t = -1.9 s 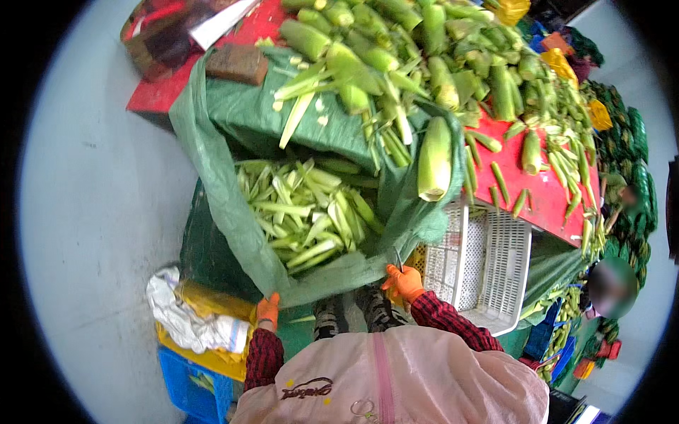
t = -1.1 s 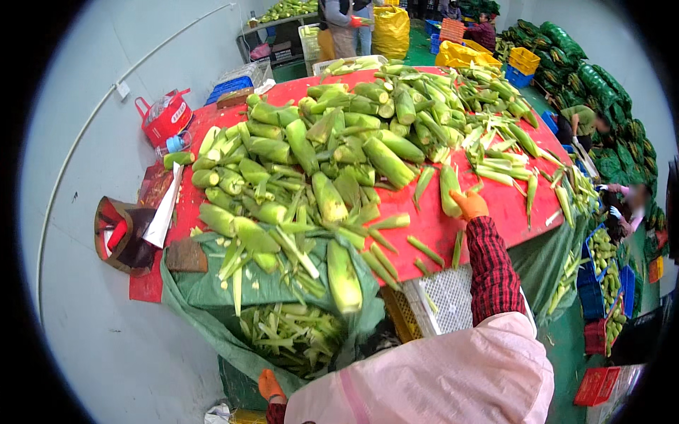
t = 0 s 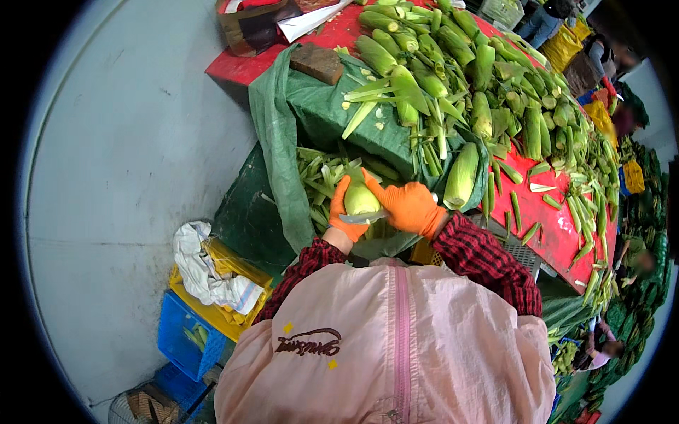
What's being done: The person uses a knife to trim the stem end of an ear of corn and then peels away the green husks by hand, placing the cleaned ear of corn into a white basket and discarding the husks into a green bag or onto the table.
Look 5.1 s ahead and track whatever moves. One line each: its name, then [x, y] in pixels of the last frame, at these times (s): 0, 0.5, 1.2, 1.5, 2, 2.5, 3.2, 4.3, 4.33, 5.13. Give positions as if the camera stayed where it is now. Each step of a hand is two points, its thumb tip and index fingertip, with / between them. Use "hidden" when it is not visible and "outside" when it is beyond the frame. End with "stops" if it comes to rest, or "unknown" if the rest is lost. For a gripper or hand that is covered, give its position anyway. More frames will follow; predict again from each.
knife: [366, 217] [367, 212] [374, 216] [368, 212] [377, 190] [385, 172] [398, 177] hidden hidden [541, 138]
ear of corn: [360, 197] [354, 207] [363, 214] [359, 212] [340, 208] [367, 198] [352, 199] [528, 255] [528, 255] hidden
left hand: [346, 177]/[363, 174] [339, 179]/[359, 176] [348, 183]/[370, 183] [341, 181]/[368, 182] [332, 190]/[355, 180] [368, 180]/[369, 179] [363, 186]/[363, 178] [411, 176]/[415, 166] [411, 175]/[414, 166] [391, 169]/[389, 158]
right hand: [391, 209]/[367, 170] [386, 210]/[373, 180] [376, 220]/[364, 189] [366, 220]/[355, 197] [392, 158]/[390, 166] [381, 198]/[380, 198] [388, 197]/[386, 199] [504, 258]/[512, 256] [505, 257]/[511, 255] [524, 142]/[528, 132]

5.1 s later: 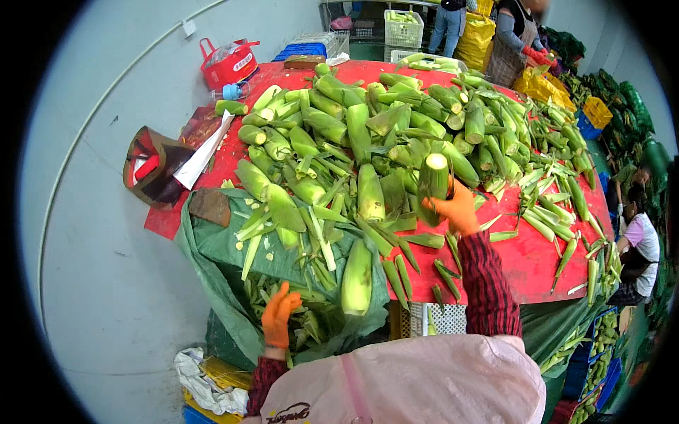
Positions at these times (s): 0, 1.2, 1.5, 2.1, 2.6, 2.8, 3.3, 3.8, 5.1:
knife: [450, 182] [277, 325] [264, 340] [349, 241] [285, 300] [293, 298] [305, 287] [349, 284] [352, 271]
ear of corn: [433, 188] [284, 322] [285, 328] [271, 334] [294, 319] [299, 318] [306, 316] [263, 296] [245, 302]
left hand: [286, 300]/[287, 286] [255, 310]/[271, 308] [258, 311]/[273, 310] [235, 330]/[261, 312] [275, 311]/[280, 300] [282, 315]/[284, 302] [281, 319]/[281, 295] [219, 294]/[239, 283] [201, 302]/[216, 284]
right hand: [426, 202]/[432, 183] [287, 338]/[282, 316] [271, 350]/[256, 329] [325, 246]/[323, 257] [283, 325]/[291, 321] [289, 322]/[295, 320] [298, 307]/[300, 310] [333, 305]/[332, 303] [334, 285]/[334, 289]

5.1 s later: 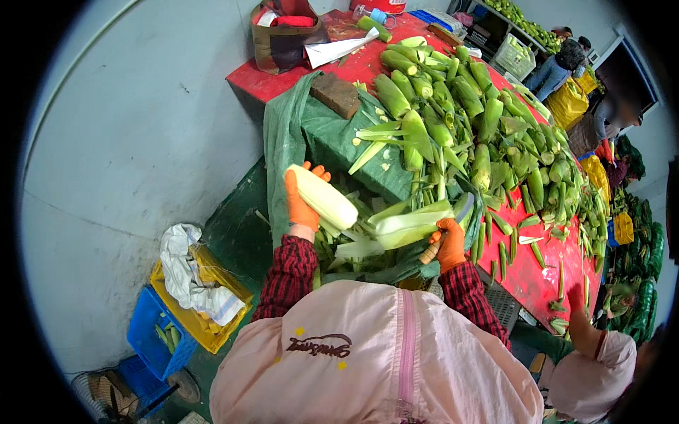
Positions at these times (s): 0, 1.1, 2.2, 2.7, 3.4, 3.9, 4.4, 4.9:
knife: [462, 212] [513, 238] [404, 228] hidden hidden [383, 203] [406, 208] [412, 197]
ear of corn: [324, 197] [466, 306] hidden hidden hidden hidden hidden hidden
ear of corn: [481, 167] [481, 167] [365, 213] [361, 225] [342, 235] [359, 221] [368, 219] [358, 220]
left hand: [291, 173]/[310, 164] [394, 185]/[395, 176] [354, 187]/[376, 192] [340, 202]/[364, 202] [328, 210]/[358, 210] [364, 205]/[364, 202] [373, 216]/[368, 202] [365, 226]/[362, 206]
right hand: [439, 217]/[435, 221] [503, 252]/[505, 248] [413, 247]/[407, 216] [378, 239]/[374, 204] [435, 171]/[432, 171] [371, 223]/[372, 225] [392, 230]/[387, 227] [409, 218]/[415, 214]

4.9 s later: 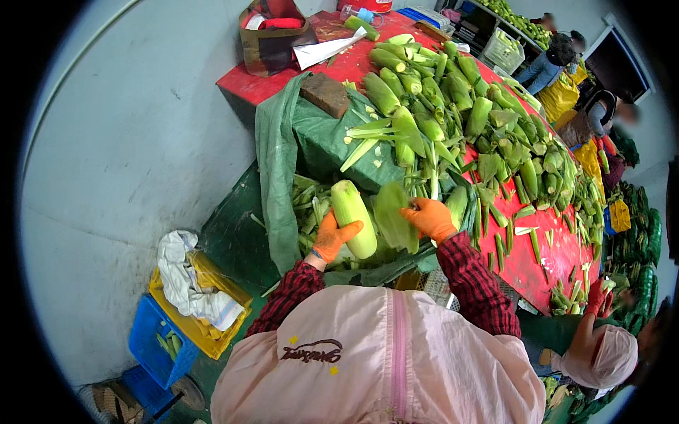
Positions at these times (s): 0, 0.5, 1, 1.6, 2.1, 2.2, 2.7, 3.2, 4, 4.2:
knife: [405, 192] [412, 176] [463, 206] hidden hidden hidden hidden hidden [487, 195] [478, 197]
ear of corn: [353, 218] [363, 221] [346, 203] [388, 207] [395, 212] [395, 211] [390, 212] [391, 210] [428, 198] [413, 197]
left hand: [360, 223]/[356, 203] [369, 228]/[368, 197] [321, 189]/[336, 174] [383, 196]/[384, 172] [390, 195]/[392, 183] [391, 195]/[393, 184] [382, 194]/[383, 187] [375, 187]/[375, 193] [364, 197]/[349, 169] [399, 214]/[389, 172]
right hand: [404, 213]/[410, 209] [388, 191]/[380, 209] [447, 202]/[432, 207] [389, 226]/[391, 209] [393, 232]/[401, 203] [393, 233]/[401, 203] [387, 234]/[400, 200] [399, 224]/[399, 201] [471, 187]/[456, 173] [467, 189]/[443, 175]

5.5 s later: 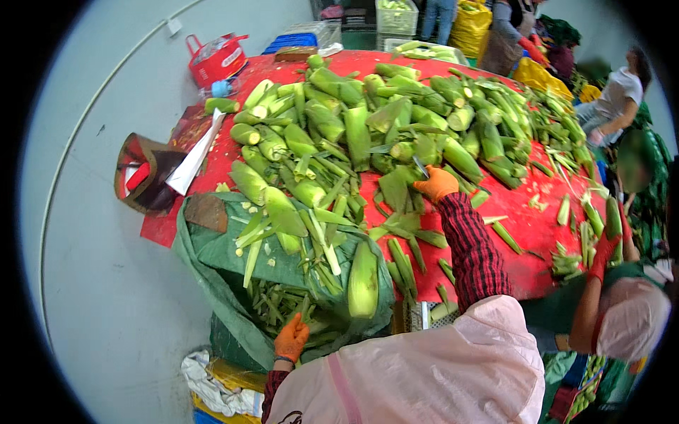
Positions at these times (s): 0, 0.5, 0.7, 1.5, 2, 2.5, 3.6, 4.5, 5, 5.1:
knife: [420, 169] [444, 199] [422, 222] [285, 346] [276, 341] hidden [282, 312] [284, 305] [326, 245] [329, 242]
ear of corn: hidden [403, 206] [362, 222] [276, 329] [277, 329] [274, 344] [280, 330] [270, 326] [292, 333] [302, 333]
left hand: [307, 330]/[297, 315] [296, 298]/[296, 287] [293, 268]/[297, 245] [256, 312]/[267, 307] [257, 313]/[275, 309] [253, 332]/[279, 322] [273, 319]/[280, 307] [280, 326]/[274, 306] [302, 346]/[292, 308] [308, 345]/[298, 307]
right hand: [417, 184]/[429, 175] [421, 207]/[418, 218] [384, 235]/[379, 236] [301, 331]/[260, 312] [281, 349]/[269, 321] [308, 272]/[312, 268] [281, 335]/[289, 328] [288, 329]/[289, 329] [282, 339]/[279, 306] [298, 340]/[295, 308]

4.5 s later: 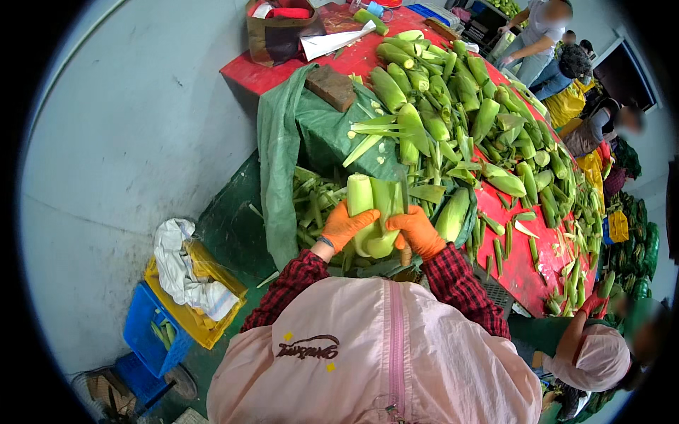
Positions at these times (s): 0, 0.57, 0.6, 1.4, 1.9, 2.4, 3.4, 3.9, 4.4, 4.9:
knife: [403, 196] [443, 176] [444, 175] [475, 159] [540, 155] [493, 172] [367, 215] [362, 222] hidden hidden
ear of corn: [362, 212] [394, 226] [405, 231] hidden hidden hidden hidden hidden hidden hidden
ear of corn: [504, 180] [504, 180] [504, 180] [504, 180] [496, 182] [369, 206] [356, 209] [353, 218] [343, 218] [355, 222]
left hand: [375, 216]/[370, 198] [397, 243]/[402, 204] [401, 245]/[408, 206] [386, 214]/[385, 202] [400, 167]/[403, 159] [351, 179]/[373, 182] [339, 188]/[359, 191] [337, 199]/[360, 196] [326, 200]/[349, 197] [344, 198]/[369, 200]
right hand: [391, 221]/[387, 222] [390, 225]/[395, 196] [406, 233]/[412, 205] [480, 174]/[487, 165] [526, 162]/[509, 149] [383, 208]/[384, 204] [378, 211]/[372, 175] [363, 232]/[364, 201] [425, 175]/[426, 162] [416, 170]/[410, 160]

